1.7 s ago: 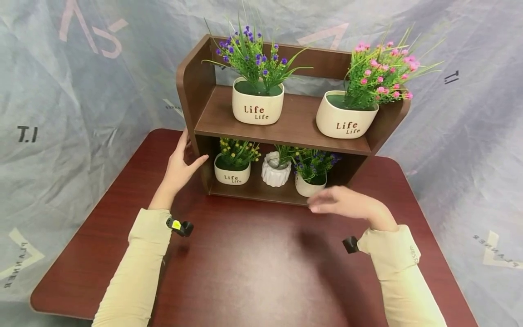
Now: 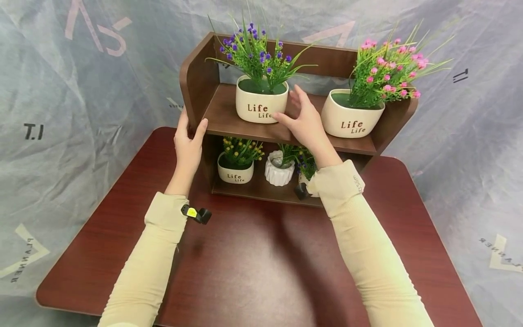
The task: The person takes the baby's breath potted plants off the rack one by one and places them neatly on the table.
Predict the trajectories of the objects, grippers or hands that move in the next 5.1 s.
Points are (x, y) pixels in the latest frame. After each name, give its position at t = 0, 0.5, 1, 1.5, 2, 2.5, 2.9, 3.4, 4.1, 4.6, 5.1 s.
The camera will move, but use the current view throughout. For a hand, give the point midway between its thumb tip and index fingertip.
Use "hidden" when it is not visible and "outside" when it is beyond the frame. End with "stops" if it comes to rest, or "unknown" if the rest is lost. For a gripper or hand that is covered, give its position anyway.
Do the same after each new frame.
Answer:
purple baby's breath in oval white pot: (262, 91) (261, 92) (263, 96) (276, 100) (282, 113) (277, 130) (283, 144) (298, 182) (313, 206) (322, 219) (334, 223)
right hand: (285, 98) (276, 95) (273, 102) (285, 105) (292, 118) (288, 137) (295, 149) (308, 184) (324, 209) (334, 220) (347, 225)

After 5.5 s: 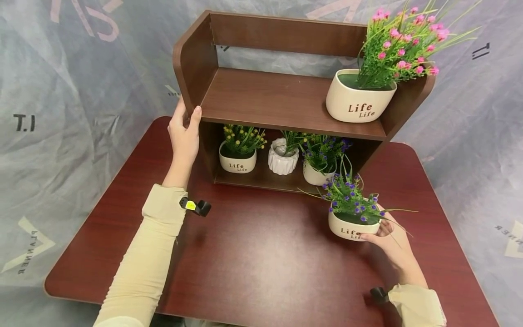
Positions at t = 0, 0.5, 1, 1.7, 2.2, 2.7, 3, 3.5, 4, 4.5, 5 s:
purple baby's breath in oval white pot: (355, 215) (364, 218) (367, 220) stops
right hand: (368, 219) (377, 230) (379, 239) (380, 250) (390, 232) (412, 215) (429, 189) (453, 151) (434, 111) (416, 88) (408, 92)

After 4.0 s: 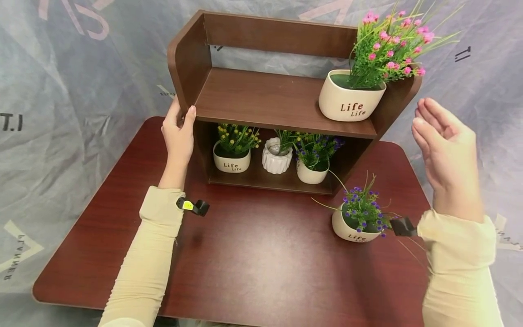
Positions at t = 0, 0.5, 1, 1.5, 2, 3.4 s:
left hand: (190, 96) (190, 96) (181, 95) (217, 68) (277, 55) unknown
right hand: (421, 111) (404, 88) (397, 92) stops

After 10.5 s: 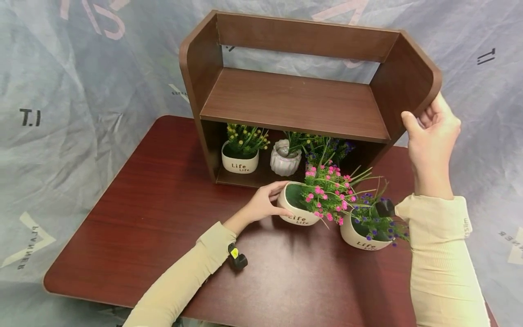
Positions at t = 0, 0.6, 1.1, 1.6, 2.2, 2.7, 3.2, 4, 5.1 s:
pink baby's breath in oval white pot: hidden (325, 209) (330, 211) (333, 214) stops

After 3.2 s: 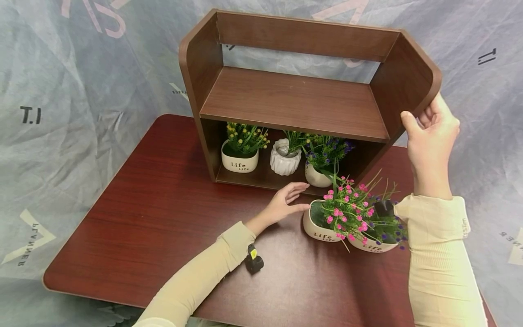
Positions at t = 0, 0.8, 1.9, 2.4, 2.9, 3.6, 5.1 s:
left hand: (308, 195) (286, 181) (248, 164) (237, 158) (229, 148) (210, 122) (200, 113)
right hand: (411, 97) (411, 97) (410, 98) (409, 97) (410, 97) (410, 97) (422, 92)

